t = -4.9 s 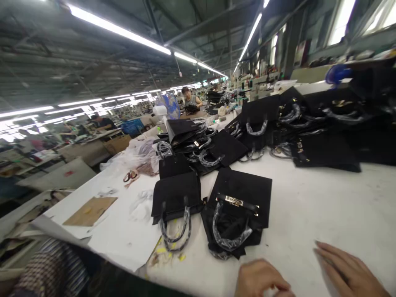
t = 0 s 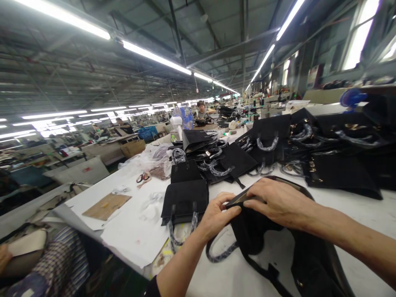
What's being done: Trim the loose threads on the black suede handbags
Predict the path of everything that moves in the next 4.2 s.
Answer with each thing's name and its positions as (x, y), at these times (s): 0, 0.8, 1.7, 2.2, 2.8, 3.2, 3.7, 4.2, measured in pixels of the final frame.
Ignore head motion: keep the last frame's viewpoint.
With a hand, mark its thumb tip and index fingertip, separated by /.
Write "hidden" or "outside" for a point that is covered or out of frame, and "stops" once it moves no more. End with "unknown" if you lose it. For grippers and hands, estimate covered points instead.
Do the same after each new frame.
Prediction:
black suede handbag: (285, 243) (283, 244) (289, 236) (290, 239) (291, 240) (287, 233) stops
left hand: (240, 208)/(241, 201) (245, 209)/(245, 204) (241, 201)/(242, 207) (242, 202)/(242, 208) (252, 201)/(248, 201) (259, 193)/(263, 193) (264, 194)/(269, 192) (266, 193)/(267, 188)

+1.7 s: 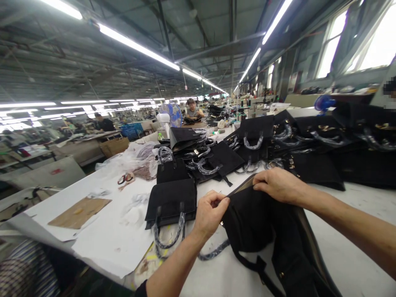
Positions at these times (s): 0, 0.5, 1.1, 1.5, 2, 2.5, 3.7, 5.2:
black suede handbag: (272, 231) (273, 233) (274, 234) (270, 227) (270, 229) (269, 229) (276, 232) (261, 211)
left hand: (229, 199)/(229, 205) (229, 200)/(229, 206) (239, 199)/(235, 199) (246, 190)/(250, 190) (250, 192)/(255, 190) (252, 190)/(253, 185) (251, 188)/(256, 184) (257, 176)/(253, 176)
right hand: (257, 187)/(259, 191) (253, 182)/(255, 182) (252, 182)/(251, 183) (266, 178)/(265, 179) (262, 174)/(263, 171) (260, 173)/(261, 177) (265, 178)/(265, 182) (292, 184)/(295, 177)

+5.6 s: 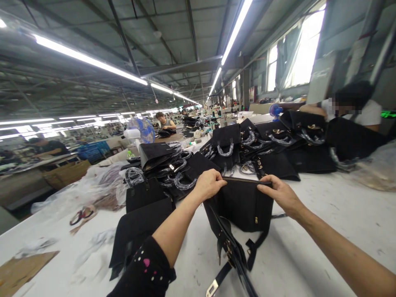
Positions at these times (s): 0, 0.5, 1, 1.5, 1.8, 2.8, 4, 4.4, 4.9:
right hand: (258, 185)/(260, 183) (257, 186)/(260, 185) (259, 186)/(258, 186) (250, 181)/(250, 181) (243, 180)/(244, 181) (230, 180)/(232, 183) (229, 184)/(226, 182) (231, 184)/(229, 183) (231, 184)/(230, 183)

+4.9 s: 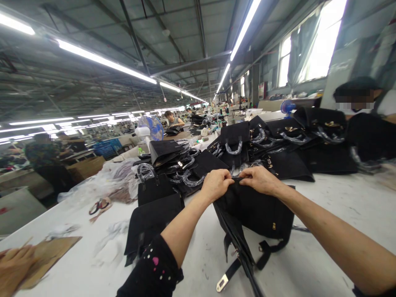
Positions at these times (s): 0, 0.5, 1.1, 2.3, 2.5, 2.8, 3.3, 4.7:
black suede handbag: (250, 219) (250, 219) (265, 223) (268, 222) (268, 222) (268, 222) (265, 223) (266, 229)
left hand: (233, 181)/(230, 183) (232, 179)/(228, 181) (229, 187)/(230, 183) (240, 180)/(240, 178) (240, 178)/(240, 178) (241, 179)/(242, 179) (229, 190)/(231, 183) (242, 186)/(245, 183)
right hand: (241, 181)/(239, 181) (240, 180)/(241, 182) (257, 181)/(259, 185) (248, 178)/(252, 183) (247, 178)/(252, 183) (245, 178)/(247, 181) (246, 178)/(250, 181) (258, 182)/(262, 184)

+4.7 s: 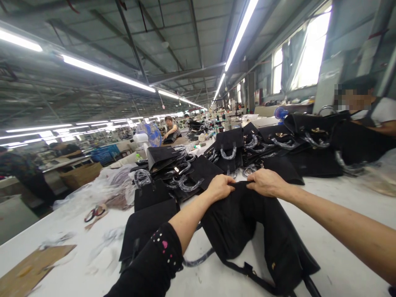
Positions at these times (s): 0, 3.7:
black suede handbag: (255, 231) (244, 226)
left hand: (233, 190)/(237, 187) (219, 217)/(219, 205)

